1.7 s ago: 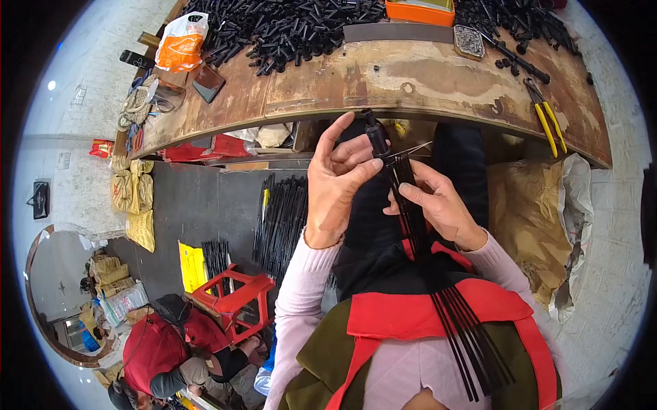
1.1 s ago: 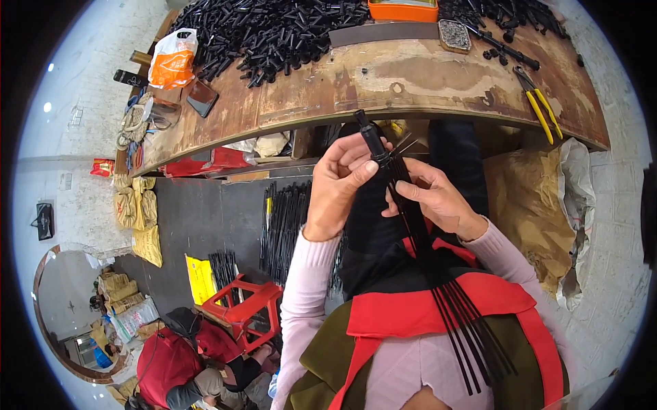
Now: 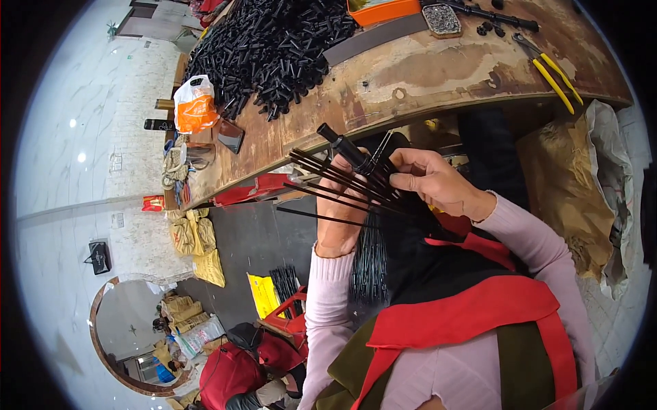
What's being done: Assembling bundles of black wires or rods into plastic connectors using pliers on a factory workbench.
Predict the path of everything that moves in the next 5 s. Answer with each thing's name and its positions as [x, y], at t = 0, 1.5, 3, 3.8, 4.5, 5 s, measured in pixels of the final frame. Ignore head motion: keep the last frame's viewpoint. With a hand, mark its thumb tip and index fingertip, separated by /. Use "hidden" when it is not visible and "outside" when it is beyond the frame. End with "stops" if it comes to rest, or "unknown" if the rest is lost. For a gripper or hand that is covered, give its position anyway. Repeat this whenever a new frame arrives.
bundle of black rods with plastic connector: [380, 190] [378, 175] [369, 167] [360, 170] [380, 181] [392, 172]
yellow-handled pliers: [547, 70] [547, 70] [547, 70] [547, 70] [547, 70] [532, 126]
left hand: [359, 172]/[357, 151] [383, 161]/[370, 150] [385, 156]/[381, 146] [385, 160]/[384, 150] [405, 181]/[406, 176] [430, 178]/[427, 173]
right hand: [391, 183]/[385, 177] [394, 168]/[394, 160] [392, 167]/[393, 152] [387, 168]/[373, 166] [489, 132]/[489, 115] [518, 122]/[516, 138]

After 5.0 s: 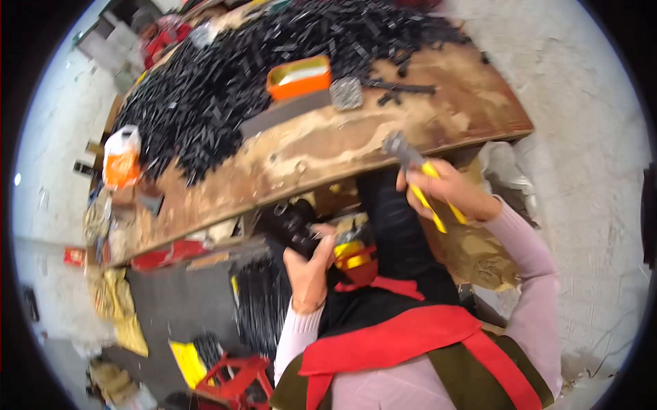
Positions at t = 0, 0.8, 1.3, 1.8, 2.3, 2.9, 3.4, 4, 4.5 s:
bundle of black rods with plastic connector: [298, 234] [316, 241] [316, 245] [303, 248] [318, 238] [305, 239] [307, 242] [313, 249] [308, 244]
yellow-handled pliers: [423, 180] [380, 244] [388, 262] [367, 266] [384, 245] [369, 210] [362, 214] [356, 220] [374, 234]
left hand: [331, 236]/[328, 232] [342, 254]/[345, 220] [344, 256]/[351, 227] [323, 264]/[334, 246] [344, 243]/[349, 241] [328, 243]/[329, 247] [330, 247]/[333, 248] [337, 258]/[338, 258] [328, 248]/[328, 249]
right hand: [409, 179]/[409, 193] [392, 276]/[378, 252] [392, 272]/[395, 248] [369, 243]/[395, 290] [369, 233]/[414, 257] [392, 205]/[354, 186] [389, 203]/[347, 188] [376, 195]/[344, 185] [382, 240]/[362, 223]

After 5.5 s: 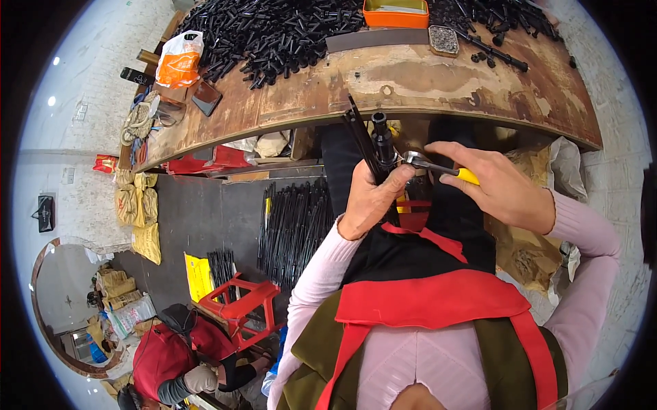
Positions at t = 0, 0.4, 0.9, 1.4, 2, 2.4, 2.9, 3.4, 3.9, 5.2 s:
bundle of black rods with plastic connector: [380, 162] [379, 157] [378, 146] [378, 147] [385, 154] [380, 156] [371, 156] [388, 118] [388, 131] [389, 165]
yellow-handled pliers: [450, 169] [446, 169] [441, 154] [443, 149] [454, 163] [442, 176] [447, 165] [440, 46] [459, 19] [457, 159]
left hand: [408, 168]/[405, 175] [401, 163]/[399, 171] [401, 146]/[395, 154] [405, 144]/[407, 128] [409, 159]/[414, 140] [404, 166]/[404, 154] [403, 174]/[402, 148] [399, 120]/[408, 125] [401, 135]/[411, 139] [378, 167]/[417, 149]
right hand: [451, 184]/[437, 146] [454, 198]/[450, 162] [458, 175]/[453, 147] [461, 164]/[453, 125] [462, 186]/[460, 169] [444, 184]/[442, 196] [443, 189]/[458, 202] [455, 50]/[449, 42] [447, 33]/[455, 40] [421, 167]/[423, 163]

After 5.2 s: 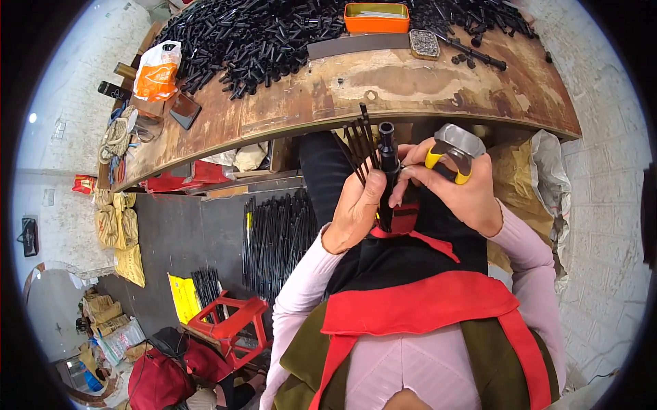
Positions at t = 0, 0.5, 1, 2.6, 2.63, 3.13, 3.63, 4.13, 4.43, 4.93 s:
bundle of black rods with plastic connector: [382, 169] [370, 172] [377, 170] [419, 181] [426, 179] [413, 189] [412, 185] [423, 188] [425, 192] [418, 179]
yellow-handled pliers: [452, 159] [422, 136] [446, 188] [436, 91] stops
left hand: [374, 171]/[408, 152] [359, 168]/[397, 145] [367, 167]/[402, 166] [260, 150]/[279, 136] [276, 151]/[295, 140] [395, 170]/[403, 175] [407, 188]/[400, 177] [417, 188]/[414, 181] [417, 191]/[413, 186] [417, 190]/[414, 173]
right hand: [413, 169]/[415, 165] [410, 162]/[408, 156] [447, 198]/[445, 197] [476, 216]/[470, 171] [494, 210]/[495, 165] [417, 197]/[427, 179] [413, 195]/[413, 176] [419, 204]/[433, 180] [434, 208]/[433, 179] [429, 190]/[444, 171]

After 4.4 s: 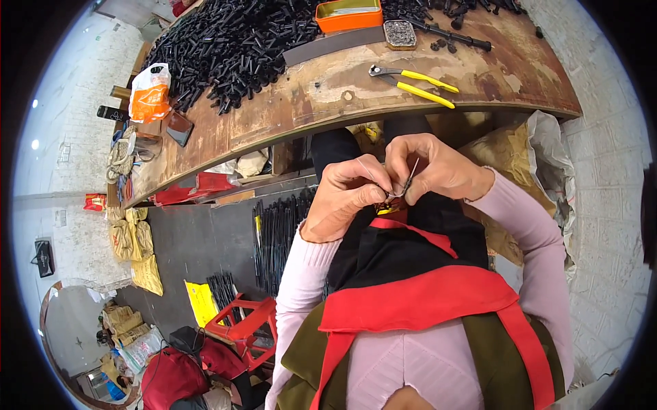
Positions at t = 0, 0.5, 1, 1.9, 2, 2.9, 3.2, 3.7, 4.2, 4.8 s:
bundle of black rods with plastic connector: [397, 194] [389, 181] [389, 137] [422, 148] [420, 161] [416, 181] [415, 180] [438, 164] [441, 145] [320, 177]
small black plastic cap: hidden hidden hidden [438, 100] [439, 108] [439, 138] [436, 139] [457, 134] [444, 125] [268, 139]
left hand: [383, 195]/[385, 189] [390, 192]/[386, 174] [392, 134]/[383, 127] [435, 150]/[439, 112] [435, 156]/[439, 119] [432, 168]/[433, 147] [430, 167]/[427, 150] [437, 156]/[441, 145] [441, 153]/[432, 139] [288, 152]/[256, 131]
right hand: [409, 209]/[407, 179] [401, 191]/[413, 171] [445, 65]/[438, 47] [450, 107]/[434, 93] [454, 108]/[437, 97] [453, 141]/[448, 131] [450, 148]/[449, 139] [462, 155]/[471, 136] [450, 139]/[456, 126] [325, 178]/[325, 173]

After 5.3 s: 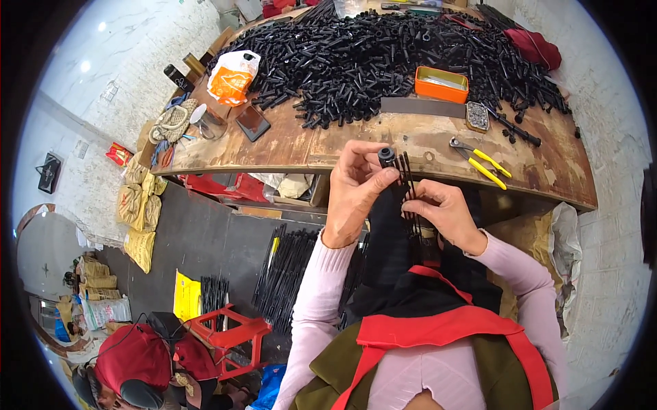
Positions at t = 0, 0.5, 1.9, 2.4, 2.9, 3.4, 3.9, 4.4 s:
bundle of black rods with plastic connector: [411, 205] [414, 217] [433, 231] [438, 250] [456, 245] [456, 245] [456, 237] [457, 229]
yellow-handled pliers: [479, 161] [479, 161] [471, 205] [485, 246] [495, 264] [492, 268] [487, 259] [491, 239]
small black plastic cap: [386, 156] [395, 164] [422, 196] [435, 235] [451, 234] [452, 235] [452, 226] [449, 215]
left hand: [397, 174]/[383, 147] [406, 172]/[403, 152] [446, 205]/[444, 175] [459, 256]/[457, 214] [471, 256]/[474, 223] [473, 255]/[473, 230] [472, 250]/[474, 222] [467, 230]/[458, 218]
right hand: [406, 206]/[407, 205] [406, 208]/[410, 202] [482, 214]/[466, 178] [497, 260]/[490, 232] [501, 286]/[493, 266] [492, 304]/[487, 280] [493, 286]/[485, 267] [491, 247]/[485, 239]

